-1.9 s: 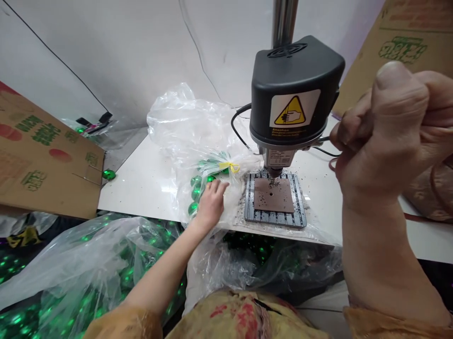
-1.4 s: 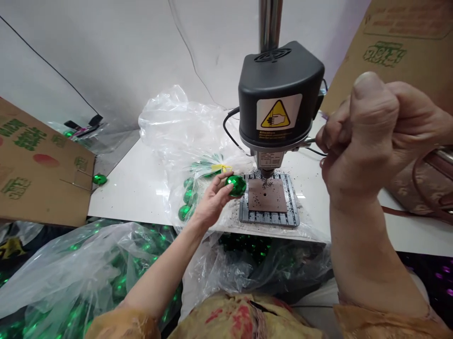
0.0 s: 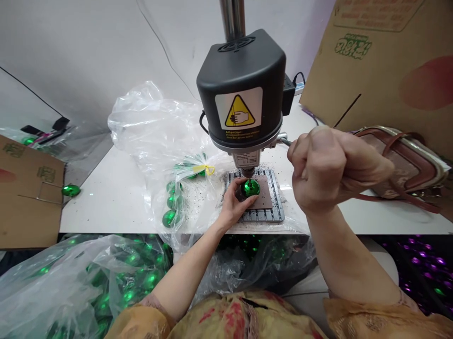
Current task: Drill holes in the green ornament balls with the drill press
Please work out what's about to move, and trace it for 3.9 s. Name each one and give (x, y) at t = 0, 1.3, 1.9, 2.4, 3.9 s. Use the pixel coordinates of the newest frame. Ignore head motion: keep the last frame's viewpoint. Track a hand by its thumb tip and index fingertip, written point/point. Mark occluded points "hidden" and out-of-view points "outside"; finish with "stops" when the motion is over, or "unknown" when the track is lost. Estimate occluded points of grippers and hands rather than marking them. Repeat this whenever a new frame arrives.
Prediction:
left hand: (258, 195)/(248, 180) (257, 200)/(245, 188) (201, 199)/(207, 191) (194, 182)/(196, 176) (256, 195)/(246, 181)
right hand: (312, 136)/(320, 177) (314, 75)/(315, 139) (322, 65)/(309, 126) (326, 71)/(314, 134) (321, 84)/(322, 146)

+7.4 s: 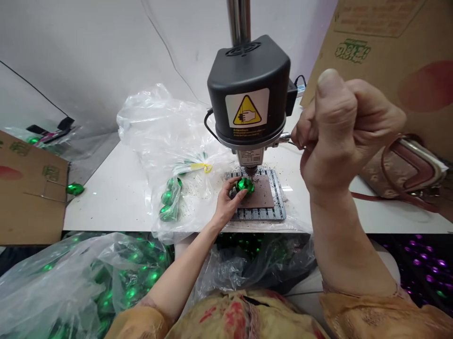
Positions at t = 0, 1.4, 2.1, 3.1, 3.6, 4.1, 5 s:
green ornament ball: hidden hidden hidden hidden hidden (187, 189) (203, 165)
left hand: (246, 189)/(241, 178) (260, 194)/(250, 179) (260, 193)/(249, 179) (207, 163)/(205, 160) unknown
right hand: (327, 76)/(320, 138) (314, 154)/(326, 181) (327, 97)/(321, 151) (324, 62)/(316, 121) (327, 70)/(311, 129) (323, 83)/(309, 139) (322, 87)/(315, 144)

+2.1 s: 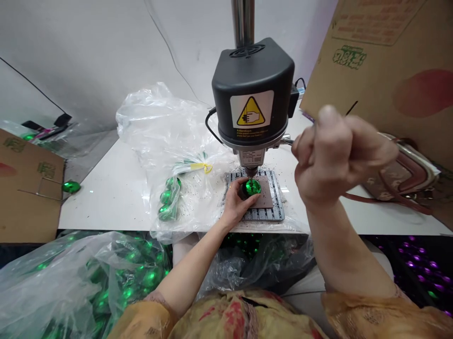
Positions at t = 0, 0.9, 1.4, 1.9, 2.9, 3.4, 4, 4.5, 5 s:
green ornament ball: hidden hidden hidden (186, 189) (202, 164) (211, 172) (226, 184) (243, 187) (251, 188)
left hand: (259, 193)/(249, 179) (207, 163)/(205, 160) unknown
right hand: (329, 100)/(322, 153) (327, 67)/(318, 124) (330, 75)/(313, 131) (326, 87)/(311, 141) (325, 91)/(316, 146) (325, 93)/(317, 147) (327, 92)/(319, 148) (325, 95)/(319, 147) (325, 96)/(324, 149)

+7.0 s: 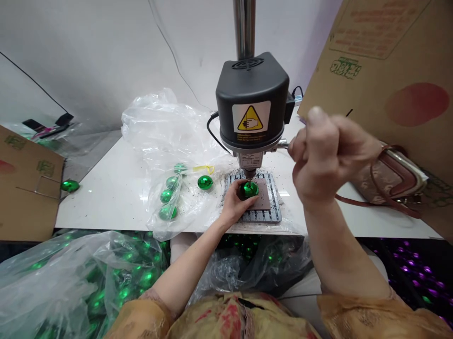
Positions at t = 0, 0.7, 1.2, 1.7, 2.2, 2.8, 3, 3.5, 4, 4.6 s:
green ornament ball: (205, 182) (204, 184) (217, 184) (224, 184) (245, 184) (251, 187) stops
right hand: (314, 121)/(309, 162) (322, 91)/(312, 142) (320, 93)/(314, 143) (322, 99)/(316, 151) (319, 101)/(315, 148) (318, 104)/(315, 147) (317, 104)/(317, 147) (317, 122)/(315, 163) (303, 160)/(319, 185) (294, 176)/(311, 194)

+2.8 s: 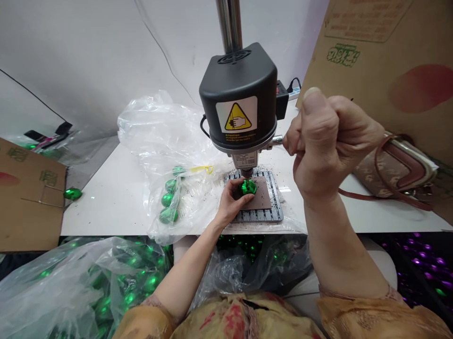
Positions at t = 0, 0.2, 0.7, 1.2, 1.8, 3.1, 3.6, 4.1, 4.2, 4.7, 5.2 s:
drill press feed lever: (282, 141) (282, 141) (281, 142) (281, 147) (282, 152) hidden (275, 142) (273, 144) (274, 144) (277, 143) (278, 141)
green ornament ball: (178, 171) (178, 171) (178, 171) (178, 171) (178, 171) hidden hidden hidden hidden (232, 190) (243, 189)
left hand: (253, 194)/(243, 181) (255, 195)/(244, 182) (257, 196)/(247, 182) (257, 197)/(247, 183) (257, 197)/(247, 182) (189, 183)/(190, 171) unknown
right hand: (308, 97)/(310, 144) (307, 98)/(312, 145) (308, 118)/(311, 161) (298, 159)/(317, 184) (290, 176)/(310, 193) unknown

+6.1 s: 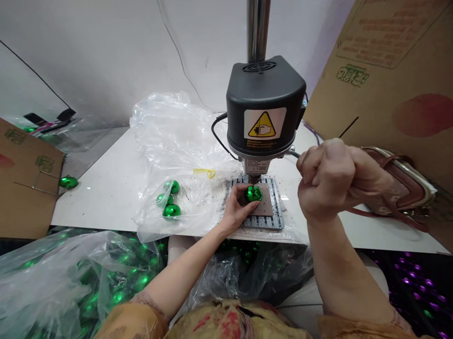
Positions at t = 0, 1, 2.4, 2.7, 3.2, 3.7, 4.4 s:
green ornament ball: (172, 211) (172, 211) (210, 199) (233, 201) (249, 196) (253, 195) (254, 196)
left hand: (260, 202)/(249, 188) (260, 202)/(250, 188) (200, 189)/(209, 187) (242, 206)/(234, 189) (254, 203)/(247, 185) (260, 201)/(253, 185) (260, 202)/(254, 184)
right hand: (330, 142)/(328, 182) (315, 169)/(325, 198) (341, 100)/(325, 150) (339, 103)/(328, 153) (338, 103)/(330, 155) (337, 104)/(333, 156) (323, 157)/(331, 188)

